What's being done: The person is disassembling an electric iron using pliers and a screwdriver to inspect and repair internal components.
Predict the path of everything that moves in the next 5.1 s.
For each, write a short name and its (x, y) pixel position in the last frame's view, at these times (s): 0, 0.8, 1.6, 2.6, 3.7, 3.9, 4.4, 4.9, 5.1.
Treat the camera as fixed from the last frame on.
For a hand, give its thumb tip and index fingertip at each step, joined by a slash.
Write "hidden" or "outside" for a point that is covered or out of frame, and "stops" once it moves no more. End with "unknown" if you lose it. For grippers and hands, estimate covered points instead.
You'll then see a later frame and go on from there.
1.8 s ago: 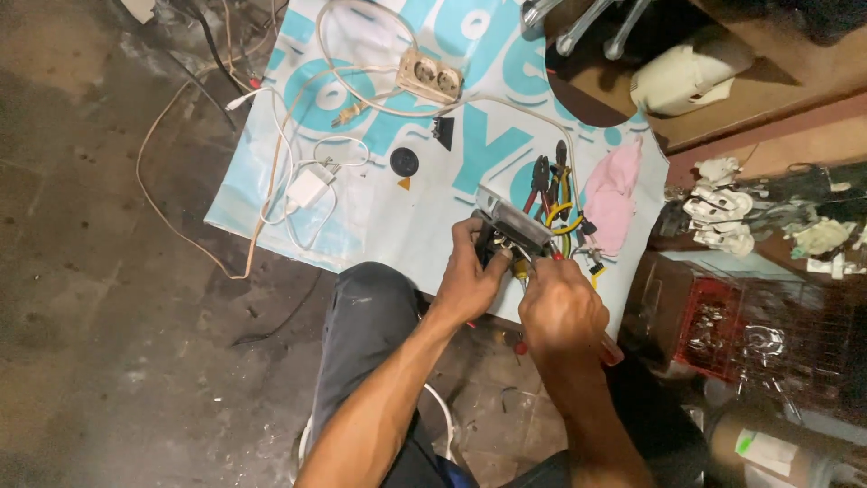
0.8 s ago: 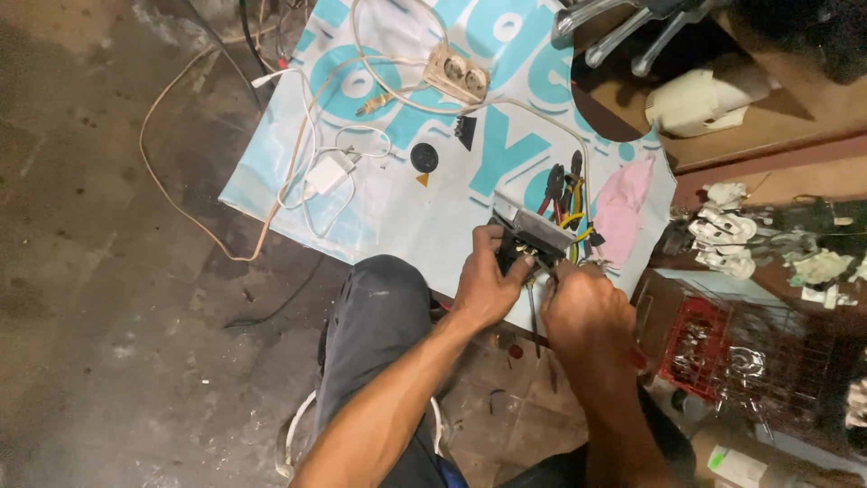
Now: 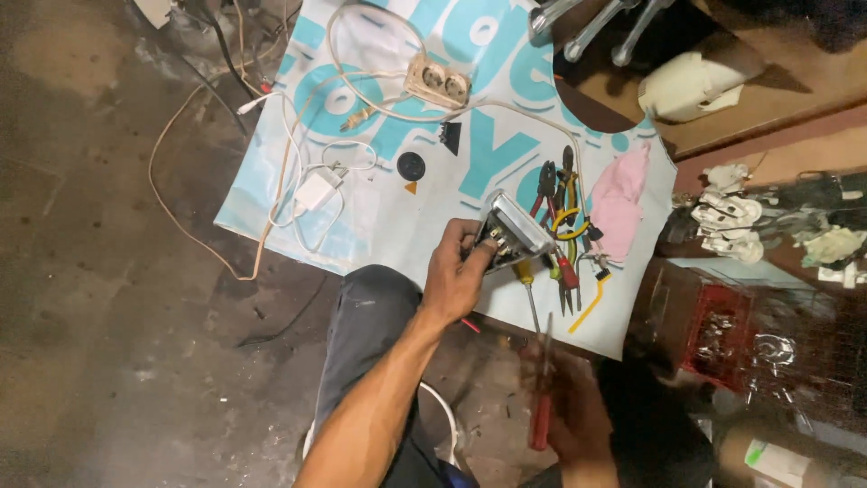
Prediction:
black and silver electric iron: (508, 235) (527, 267) (527, 261) (515, 272) stops
red-handled screwdriver: (543, 385) (564, 348) (583, 344) (602, 319) (600, 322) (604, 322) (607, 316) (604, 311) (605, 308)
left hand: (490, 247)/(487, 236) (504, 255)/(501, 261) (511, 260)/(501, 256) (528, 314)/(505, 259) (535, 316)/(507, 259) (537, 318)/(505, 260) (522, 297)/(502, 260) (532, 318)/(505, 264) (534, 318)/(507, 264)
right hand: (544, 386)/(541, 346) (556, 356)/(547, 312) (567, 354)/(554, 306) (587, 311)/(572, 284) (582, 324)/(567, 293) (585, 320)/(574, 296) (590, 315)/(579, 287) (584, 304)/(578, 281) (582, 308)/(582, 290)

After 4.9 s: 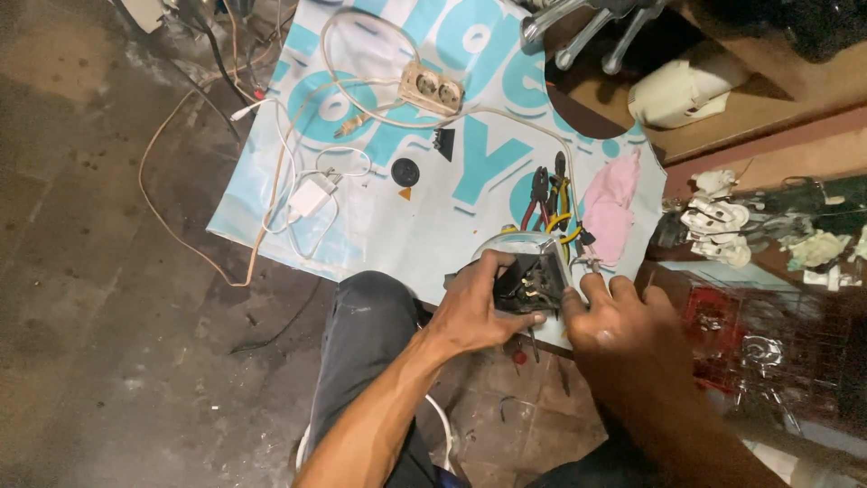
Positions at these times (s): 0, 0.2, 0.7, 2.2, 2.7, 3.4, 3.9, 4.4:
red-handled screwdriver: (607, 317) (607, 314) (619, 310) (621, 314) (617, 310) (618, 311) (624, 313) (631, 316)
right hand: (587, 310)/(580, 287) (585, 314)/(584, 297) (591, 307)/(587, 288) (594, 309)/(589, 292) (584, 315)/(591, 315) (579, 309)/(581, 312) (572, 294)/(575, 305) (597, 304)/(597, 292)

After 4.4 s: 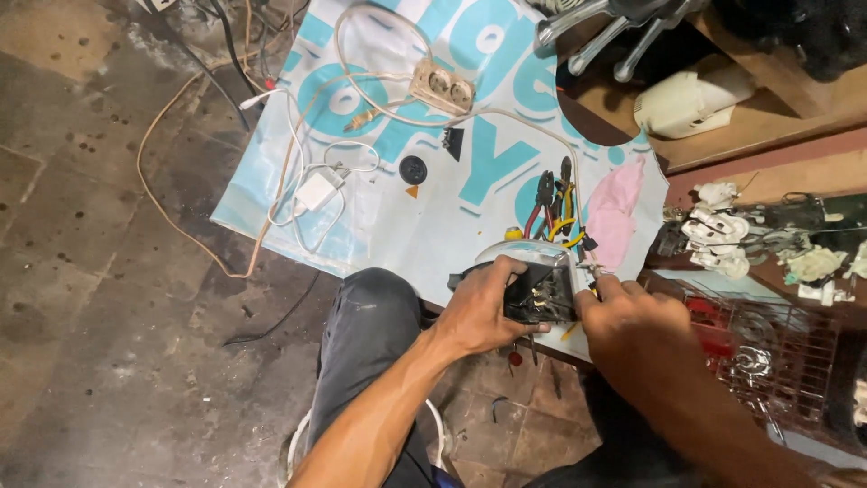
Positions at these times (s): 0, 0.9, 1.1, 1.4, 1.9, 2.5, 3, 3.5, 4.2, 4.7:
red-handled screwdriver: (634, 320) (632, 314) (626, 308) (630, 304) (628, 318) (630, 309) (634, 304) (641, 313) (605, 309) (591, 308)
left hand: (541, 332)/(517, 272) (541, 326)/(514, 269) (539, 326)/(514, 269) (538, 321)/(510, 269) (535, 316)/(512, 267) (523, 302)/(511, 261) (524, 301)/(511, 260) (523, 299)/(513, 260) (545, 317)/(518, 268) (544, 326)/(510, 281)
right hand: (601, 308)/(600, 296) (593, 303)/(597, 302) (579, 300)/(584, 305) (576, 291)/(581, 299) (579, 298)/(588, 309) (581, 294)/(585, 299) (586, 298)/(587, 286) (596, 295)/(593, 282) (564, 301)/(572, 297) (563, 300)/(567, 309)

